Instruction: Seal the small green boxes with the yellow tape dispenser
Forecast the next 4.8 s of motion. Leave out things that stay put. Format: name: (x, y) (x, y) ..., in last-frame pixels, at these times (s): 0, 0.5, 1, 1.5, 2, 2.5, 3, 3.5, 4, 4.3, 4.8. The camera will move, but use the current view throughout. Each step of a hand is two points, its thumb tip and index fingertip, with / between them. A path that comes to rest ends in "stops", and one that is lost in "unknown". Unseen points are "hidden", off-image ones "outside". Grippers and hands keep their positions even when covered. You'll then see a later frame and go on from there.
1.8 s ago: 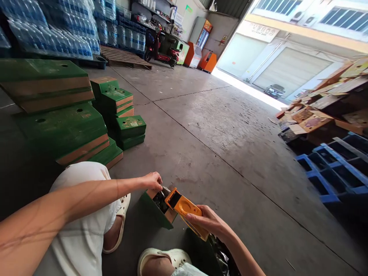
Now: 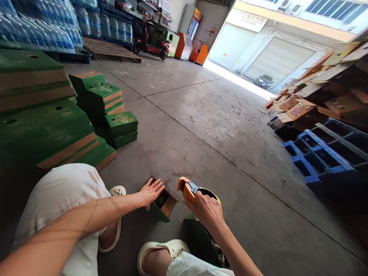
yellow tape dispenser: (194, 194) (187, 191) (170, 187) (171, 182) (167, 184) (163, 186) (159, 185) (158, 184) (156, 183) stops
left hand: (150, 210)/(165, 187) (154, 196)/(156, 194) (153, 195)/(156, 191) (153, 204)/(161, 187) (152, 205)/(159, 191) (151, 205)/(159, 190) (140, 180)/(139, 173) (143, 174)/(142, 175) (142, 175)/(142, 175) (140, 177)/(141, 177) (143, 179)/(143, 180)
right hand: (189, 199)/(197, 200) (187, 199)/(194, 201) (170, 187)/(168, 193) (172, 181)/(169, 187) (169, 184)/(164, 188) (164, 187)/(161, 192) (160, 185)/(158, 192) (157, 183)/(157, 190) (154, 180)/(156, 188) (151, 180)/(155, 188) (150, 179)/(154, 188)

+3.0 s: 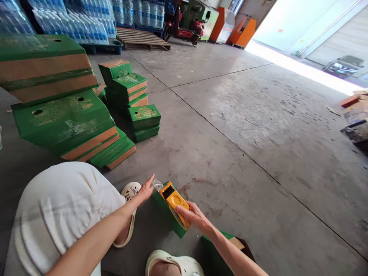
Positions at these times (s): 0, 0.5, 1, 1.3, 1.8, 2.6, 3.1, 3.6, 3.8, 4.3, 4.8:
yellow tape dispenser: (177, 205) (175, 202) (173, 199) (172, 198) (171, 197) (175, 201) (178, 200) (179, 199) (180, 201) (182, 206) (185, 210)
left hand: (156, 186)/(156, 177) (160, 180)/(158, 181) (158, 180)/(158, 180) (156, 182)/(157, 182) (160, 185)/(159, 186) (160, 204)/(172, 179) (161, 201)/(173, 185) (158, 201)/(175, 185) (159, 199)/(174, 185) (159, 201)/(175, 186) (164, 210)/(179, 191)
right hand: (178, 208)/(174, 211) (175, 203)/(174, 208) (172, 197)/(173, 204) (168, 195)/(172, 204) (167, 194)/(170, 203) (172, 197)/(175, 206) (174, 198)/(176, 206) (176, 195)/(176, 203) (179, 198)/(179, 208) (180, 201)/(182, 213) (185, 211)/(187, 223)

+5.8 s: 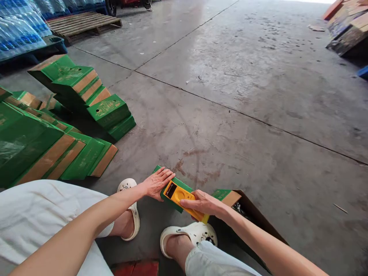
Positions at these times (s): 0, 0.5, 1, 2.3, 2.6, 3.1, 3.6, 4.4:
yellow tape dispenser: (185, 201) (198, 209) hidden (214, 228) (228, 240) (206, 220) (208, 220) hidden
left hand: (164, 200)/(175, 175) (164, 199)/(175, 176) (180, 213)/(186, 184) (176, 214)/(192, 201) (175, 213)/(192, 202) (177, 214)/(192, 201) (177, 197)/(182, 182) (164, 172)/(158, 166)
right hand: (181, 202)/(192, 209) (192, 208)/(206, 216) unknown

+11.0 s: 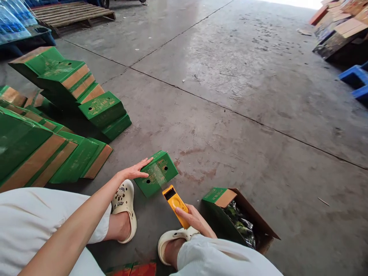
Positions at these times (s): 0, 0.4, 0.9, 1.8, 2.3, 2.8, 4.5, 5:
yellow tape dispenser: (177, 207) (174, 201) (171, 196) (173, 197) (174, 199) (191, 201) hidden (174, 187)
small green cardboard box: (155, 174) (155, 171) (152, 168) (153, 166) (152, 167) (163, 177) (167, 181) (158, 173)
left hand: (148, 175)/(152, 159) (152, 179)/(158, 164) (151, 184)/(158, 165) (149, 182)/(154, 159) (146, 184)/(149, 171) (162, 189)/(159, 171) (167, 196)/(164, 174) (149, 173)/(149, 161)
right hand: (176, 209)/(176, 213) (171, 201)/(170, 206) (168, 196)/(168, 201) (171, 198)/(171, 202) (171, 198)/(170, 203) (189, 202)/(191, 208) unknown

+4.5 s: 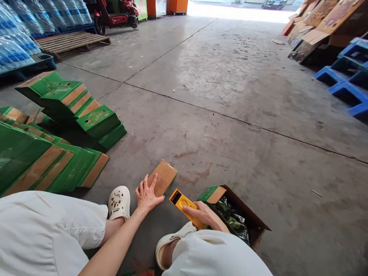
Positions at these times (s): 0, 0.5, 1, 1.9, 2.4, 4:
yellow tape dispenser: hidden (164, 184) (159, 181) (166, 205) (165, 207) (167, 203)
small green cardboard box: (159, 181) (150, 174) (153, 169) (153, 173) stops
left hand: (160, 196)/(156, 175) (142, 175)/(142, 164) (149, 184)/(144, 161) (148, 185)/(144, 163) (148, 185)/(143, 163) (159, 178)/(154, 163)

